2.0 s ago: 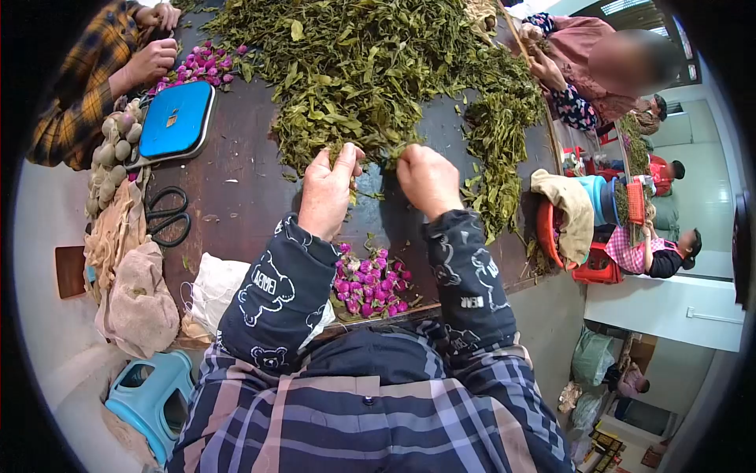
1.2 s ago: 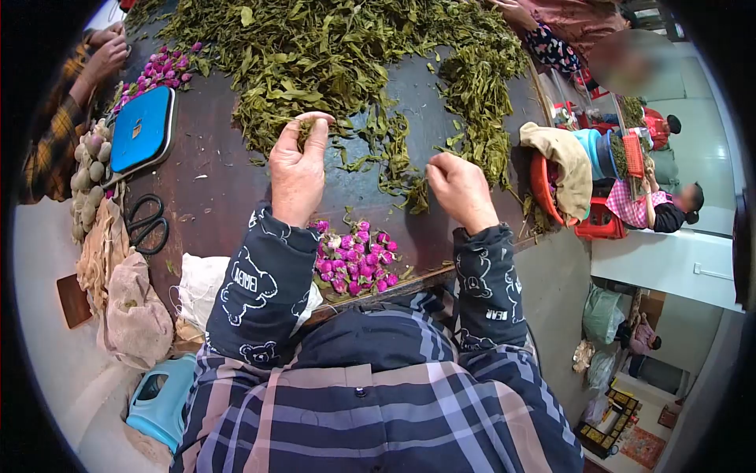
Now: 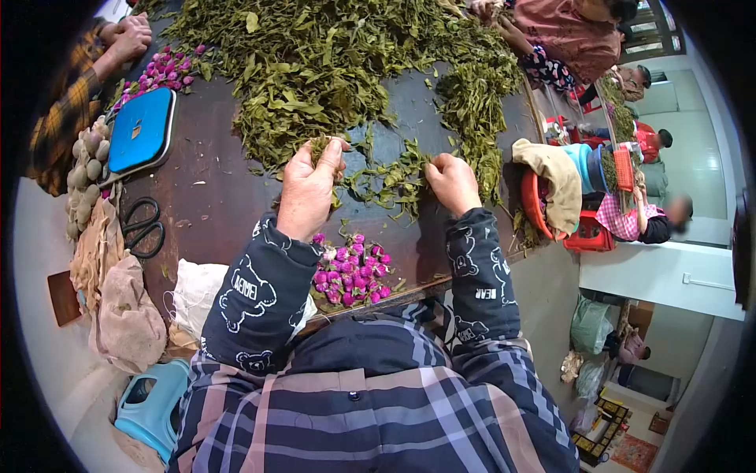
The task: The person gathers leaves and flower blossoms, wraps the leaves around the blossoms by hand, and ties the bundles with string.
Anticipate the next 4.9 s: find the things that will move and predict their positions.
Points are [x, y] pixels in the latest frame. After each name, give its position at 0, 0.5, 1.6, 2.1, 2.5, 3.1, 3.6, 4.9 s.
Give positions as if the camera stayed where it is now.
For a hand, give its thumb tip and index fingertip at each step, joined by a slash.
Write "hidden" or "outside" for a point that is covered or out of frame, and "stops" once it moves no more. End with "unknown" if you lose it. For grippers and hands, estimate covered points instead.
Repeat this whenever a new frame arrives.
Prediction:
bundle of green tea leaves: [327, 160] [326, 156] [304, 142] [320, 171] [341, 165] [349, 183] [374, 187] [292, 157]
small clump of loose tea leaves: [404, 180] [400, 181] [376, 185] [391, 195] [391, 195] [406, 192] hidden hidden
left hand: [337, 147]/[345, 148] [343, 146]/[350, 143] [314, 127]/[326, 121] [318, 135]/[335, 136] [344, 143]/[353, 149] [358, 156]/[368, 155] [384, 186]/[393, 190] [277, 120]/[291, 117]
right hand: [431, 168]/[435, 169] [419, 159]/[421, 156] [374, 143]/[375, 142] [393, 165]/[394, 164] [387, 157]/[384, 150] [421, 197]/[424, 194] [400, 185]/[397, 178] [386, 159]/[392, 159]

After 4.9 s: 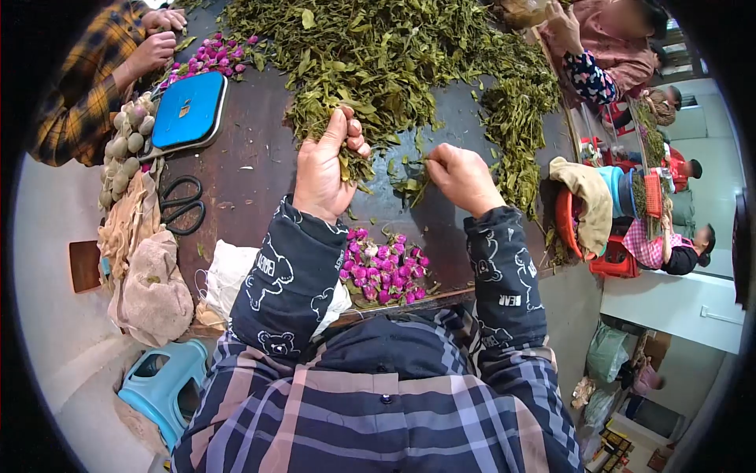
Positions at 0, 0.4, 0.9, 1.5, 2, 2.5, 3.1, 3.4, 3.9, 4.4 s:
bundle of green tea leaves: [347, 151] [354, 156] [363, 159] [365, 156] [385, 158] [392, 167] [392, 166] [394, 170] [397, 167] [401, 171]
left hand: [336, 114]/[350, 113] [345, 120]/[358, 121] [365, 127]/[375, 131] [371, 131]/[380, 134] [395, 145]/[399, 139] [411, 167]/[416, 159] [412, 168]/[408, 160] [413, 174]/[413, 161] [412, 172]/[412, 165] [416, 178]/[416, 169]
right hand: [433, 165]/[439, 165] [411, 169]/[419, 168] [451, 176]/[455, 174] [429, 156]/[437, 155] [400, 161]/[399, 149] [418, 150]/[416, 137] [449, 146]/[448, 127] [414, 157]/[415, 142] [467, 132]/[463, 123] [473, 125]/[474, 122]

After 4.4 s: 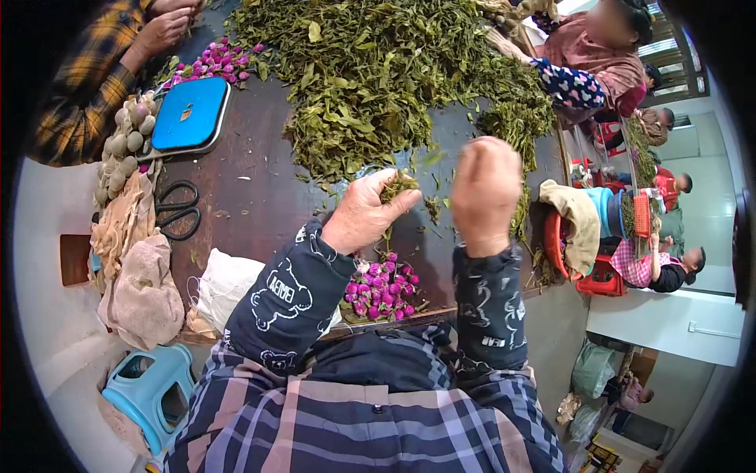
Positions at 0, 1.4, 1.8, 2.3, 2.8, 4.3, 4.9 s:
bundle of green tea leaves: [397, 192] [398, 216] [370, 179] [348, 160] [385, 187] [337, 166] [374, 189]
left hand: [411, 200]/[412, 190] [416, 221]/[423, 223] [384, 164]/[387, 161] [353, 142]/[353, 136] [401, 169]/[407, 162] [322, 129]/[339, 131] [392, 169]/[400, 165]
right hand: [470, 151]/[470, 148] [442, 179]/[431, 179] [462, 201]/[460, 206] [425, 181]/[431, 182] [406, 178]/[405, 169] [418, 195]/[423, 191] [458, 198]/[464, 183]

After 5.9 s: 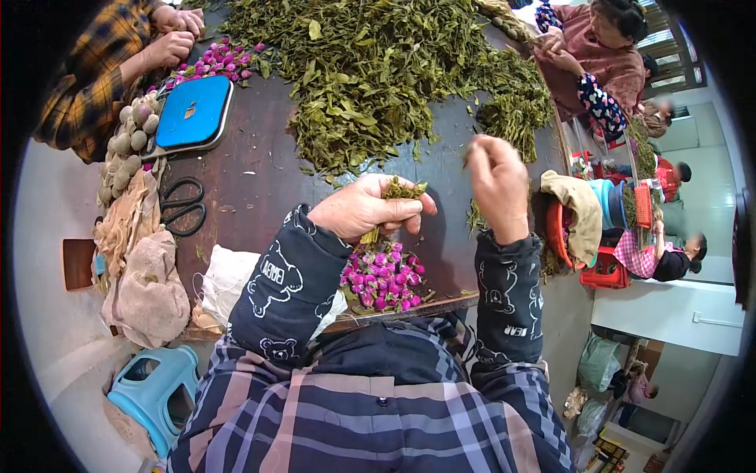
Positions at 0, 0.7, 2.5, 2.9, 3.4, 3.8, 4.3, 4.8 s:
bundle of green tea leaves: [393, 201] [368, 167] hidden [293, 143] [310, 147] [317, 146] [384, 173] [385, 178]
left hand: [418, 209]/[429, 209] [385, 150]/[396, 148] unknown
right hand: [477, 150]/[475, 151] [477, 179]/[479, 180] [372, 180]/[374, 176] [389, 199]/[387, 199] [391, 181]/[395, 179] [407, 203]/[411, 199] [406, 178]/[404, 179] [409, 191]/[407, 176]

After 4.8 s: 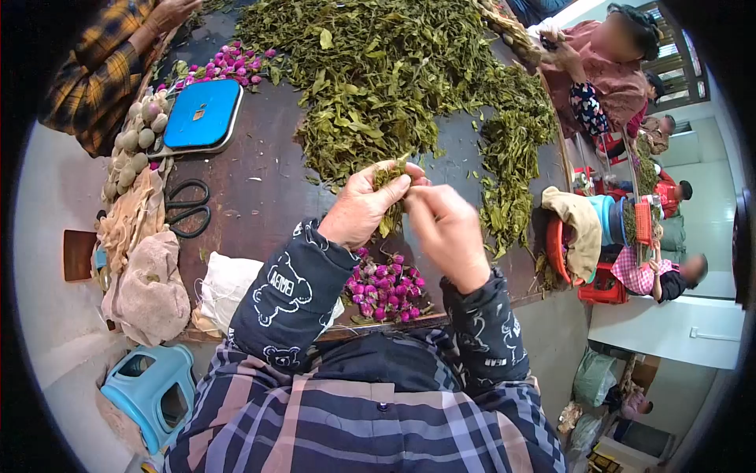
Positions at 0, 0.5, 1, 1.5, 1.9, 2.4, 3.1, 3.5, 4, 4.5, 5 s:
bundle of green tea leaves: [390, 192] [401, 204] [400, 214] [355, 184] [357, 186] [370, 182] [389, 195] [390, 197] [396, 203] stops
magenta flower blossom: hidden hidden hidden hidden hidden [401, 261] [427, 183] [426, 182] [398, 208] [399, 207] [404, 209]
left hand: [405, 180]/[416, 171] [417, 210]/[426, 202] [416, 219]/[417, 219] [371, 150]/[384, 150] [364, 142]/[377, 144] [395, 177]/[401, 173] [415, 191]/[417, 183] [409, 181]/[413, 180] [400, 167]/[425, 176] [411, 188]/[422, 168] [407, 185]/[418, 173]
right hand: [413, 206]/[412, 191] [437, 182]/[436, 177] [418, 199]/[426, 204] [467, 206]/[474, 212] [427, 249]/[428, 245] [414, 264]/[416, 259] [444, 196]/[439, 193] [426, 199]/[425, 190] [410, 222]/[409, 219] [422, 215]/[421, 205] [424, 202]/[425, 196]

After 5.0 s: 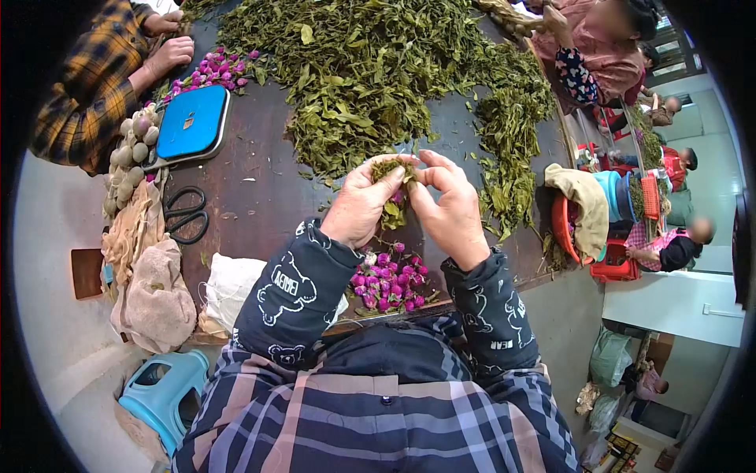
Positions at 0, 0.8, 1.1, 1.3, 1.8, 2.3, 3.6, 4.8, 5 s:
bundle of green tea leaves: [393, 189] [366, 170] [381, 188] [391, 195] [390, 189] [395, 179] [406, 178] [340, 156] [295, 193]
left hand: [399, 172]/[409, 158] [363, 143]/[375, 129] [392, 165]/[411, 150] [400, 181]/[417, 161] [372, 149]/[403, 144] [404, 178]/[410, 151] [409, 194]/[412, 160] [322, 126]/[343, 143] [247, 138]/[264, 161]
right hand: [418, 187]/[418, 181] [441, 186]/[441, 181] [441, 184]/[441, 180] [412, 208]/[415, 200] [401, 202]/[406, 192] [404, 192]/[404, 178] [459, 175]/[455, 167] [415, 260]/[412, 258] [384, 300]/[385, 296]

